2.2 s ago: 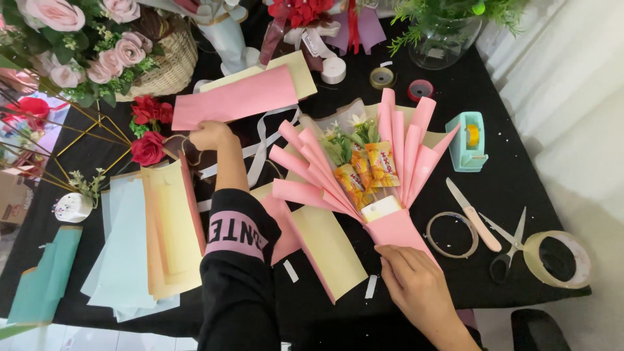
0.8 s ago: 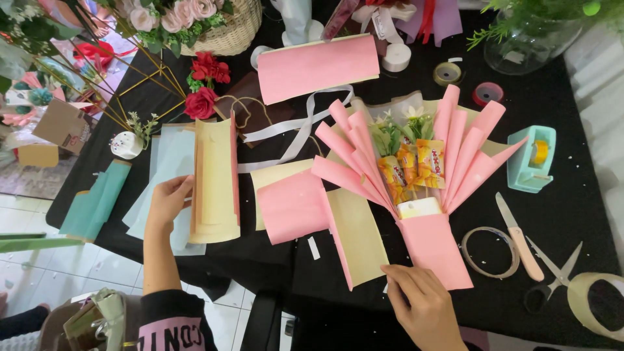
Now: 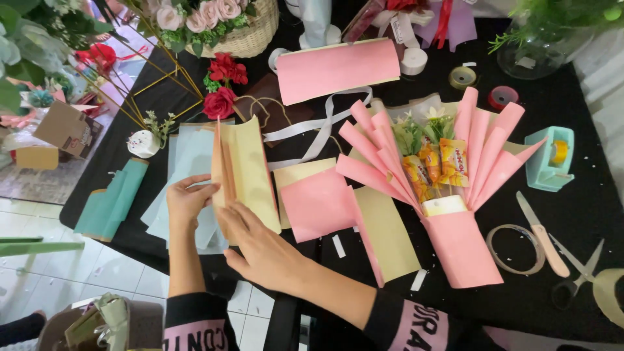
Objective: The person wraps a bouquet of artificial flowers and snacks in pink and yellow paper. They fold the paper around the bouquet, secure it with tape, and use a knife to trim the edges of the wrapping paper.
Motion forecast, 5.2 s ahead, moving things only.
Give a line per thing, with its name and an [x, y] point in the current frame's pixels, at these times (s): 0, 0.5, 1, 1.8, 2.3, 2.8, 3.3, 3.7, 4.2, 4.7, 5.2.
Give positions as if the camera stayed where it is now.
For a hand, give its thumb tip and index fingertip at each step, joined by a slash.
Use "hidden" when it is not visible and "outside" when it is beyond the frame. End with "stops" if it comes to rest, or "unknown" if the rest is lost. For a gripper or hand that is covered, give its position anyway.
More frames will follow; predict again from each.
pink and yellow paper sheet: [237, 177] [231, 172] [220, 182] [236, 228] [395, 284] [404, 310] [404, 342] [381, 286] [388, 302] [392, 314] [401, 329]
stack of curled yellow paper sheets: [247, 175] [245, 181] [258, 182] [244, 190] stops
left hand: [218, 183]/[214, 179] [228, 185]/[226, 182] [199, 185]/[204, 183] [200, 261]/[194, 227] [333, 300]/[362, 292] [383, 331]/[392, 325] [382, 332]/[372, 294] [361, 297]/[323, 258] [364, 299]/[357, 302] [365, 308]/[356, 320] [374, 309]/[363, 322]
right hand: [227, 251]/[220, 207] [208, 204]/[224, 167] [247, 196]/[238, 180] [284, 251]/[299, 209] [427, 308]/[422, 293] [430, 334]/[419, 314] [430, 337]/[426, 326] [416, 323]/[447, 284] [419, 304]/[451, 276] [422, 312]/[454, 287] [443, 316]/[450, 278]

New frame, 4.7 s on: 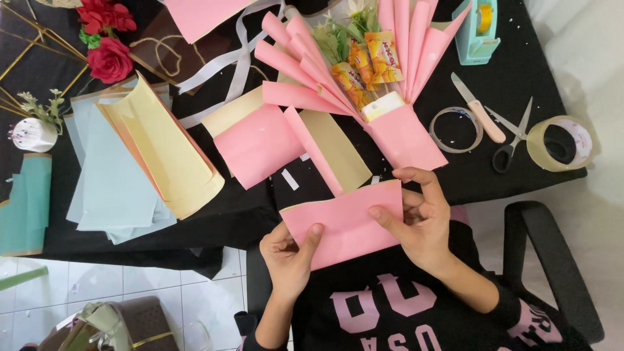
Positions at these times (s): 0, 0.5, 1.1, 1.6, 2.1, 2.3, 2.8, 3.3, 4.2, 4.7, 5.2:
pink and yellow paper sheet: [345, 223] [352, 232] [363, 208] [373, 205] [375, 208] [374, 209] [401, 193] [412, 177] [381, 198] [410, 230] [392, 244]
left hand: [318, 227]/[314, 240] [325, 224]/[318, 240] [322, 250]/[308, 180] [323, 210]/[332, 220] [283, 204]/[316, 212] [301, 197]/[319, 196] [360, 207]/[362, 205] [367, 219]/[368, 207] [336, 191]/[345, 190] [389, 236]/[389, 240] [370, 264]/[375, 252]
right hand: [372, 212]/[398, 179] [385, 206]/[385, 168] [402, 179]/[403, 188] [421, 178]/[424, 189] [432, 188]/[433, 201] [421, 196]/[423, 207] [457, 172]/[455, 184] [468, 157]/[466, 164] [443, 172]/[475, 122] [426, 259]/[409, 244] [450, 277]/[435, 258]

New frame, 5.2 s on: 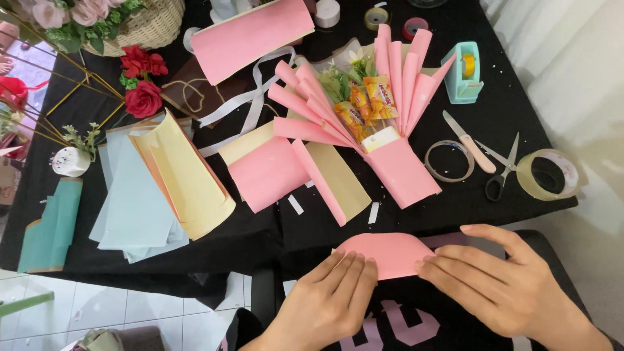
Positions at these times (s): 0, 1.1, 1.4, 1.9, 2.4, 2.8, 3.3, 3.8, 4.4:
pink and yellow paper sheet: [385, 254] [365, 250] [360, 235] [366, 229] [371, 231] [363, 231] [387, 237] [369, 150] [344, 175]
left hand: [365, 273]/[370, 263] [359, 270]/[365, 263] [344, 254]/[353, 247] [352, 229]/[349, 236] [353, 232]/[352, 238] [338, 249]/[344, 253] [356, 267]/[354, 250] [375, 234]/[353, 228] [380, 184]/[363, 175]
right hand: [437, 284]/[424, 267] [396, 281]/[382, 266] [401, 252]/[393, 245] [411, 236]/[404, 230] [430, 241]/[419, 230] [437, 248]/[417, 221] [434, 251]/[415, 244] [436, 139]/[437, 135] [394, 169]/[390, 172]

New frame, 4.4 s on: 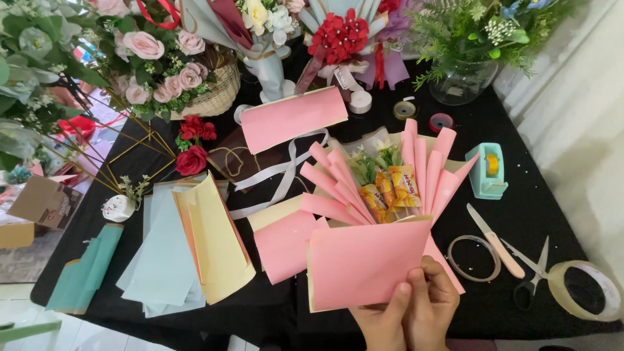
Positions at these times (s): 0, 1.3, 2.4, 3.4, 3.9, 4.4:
pink and yellow paper sheet: [367, 264] [362, 266] [335, 246] [315, 233] [313, 234] [329, 233]
knife with pink handle: [494, 240] [494, 240] [495, 239] [424, 309] [408, 310] [404, 308]
left hand: [403, 281]/[386, 265] [393, 285]/[371, 259] [360, 263]/[358, 255] [340, 242]/[340, 228] [342, 242]/[344, 230] [360, 250]/[352, 232]
right hand: [417, 268]/[413, 269] [424, 234]/[417, 242] [500, 254]/[504, 242] [463, 343]/[441, 308] [454, 347]/[426, 310] [414, 332]/[400, 305]

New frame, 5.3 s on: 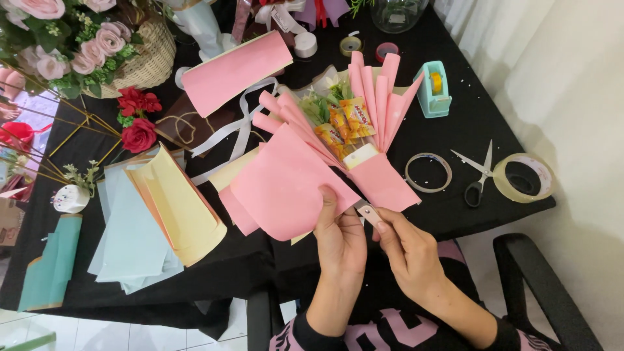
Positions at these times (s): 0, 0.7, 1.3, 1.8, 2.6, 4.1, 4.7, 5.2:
pink and yellow paper sheet: [291, 184] [293, 182] [263, 185] [282, 176] [283, 170] [307, 185] stops
knife with pink handle: [366, 210] [368, 208] [388, 223] [387, 249] [387, 241] [386, 211] [391, 217] [388, 221]
left hand: [322, 189]/[320, 175] [329, 189]/[321, 176] [288, 201]/[285, 182] [302, 195]/[301, 178] [306, 194]/[313, 177] [346, 213]/[333, 188] [322, 207]/[312, 178] [325, 212]/[312, 187]
right hand: [382, 227]/[370, 215] [387, 223]/[377, 209] [410, 238]/[401, 224] [409, 262]/[404, 244] [407, 255]/[398, 242] [406, 225]/[396, 212] [410, 229]/[401, 213] [402, 236]/[391, 219]

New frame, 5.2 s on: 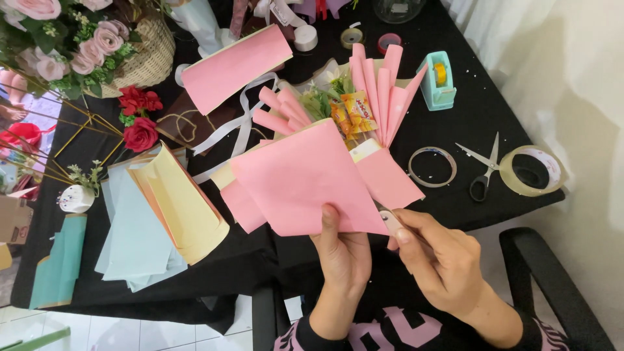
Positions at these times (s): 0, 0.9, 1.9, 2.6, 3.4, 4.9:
pink and yellow paper sheet: [307, 181] [321, 193] [347, 198] [328, 198] [410, 167] [396, 210]
cut square of pink and yellow paper: hidden hidden hidden hidden [307, 207] [252, 161]
knife with pink handle: [388, 218] [403, 201] [456, 184] [473, 156] [459, 140] [459, 140]
left hand: [326, 209]/[313, 183] [340, 215]/[329, 190] [358, 220]/[344, 203] [338, 218]/[318, 205] [301, 226]/[291, 217] [351, 200]/[352, 202]
right hand: [403, 233]/[392, 215] [431, 216]/[414, 204] [476, 203]/[458, 186] [484, 158]/[484, 153] [428, 183]/[437, 154] [398, 194]/[380, 196]

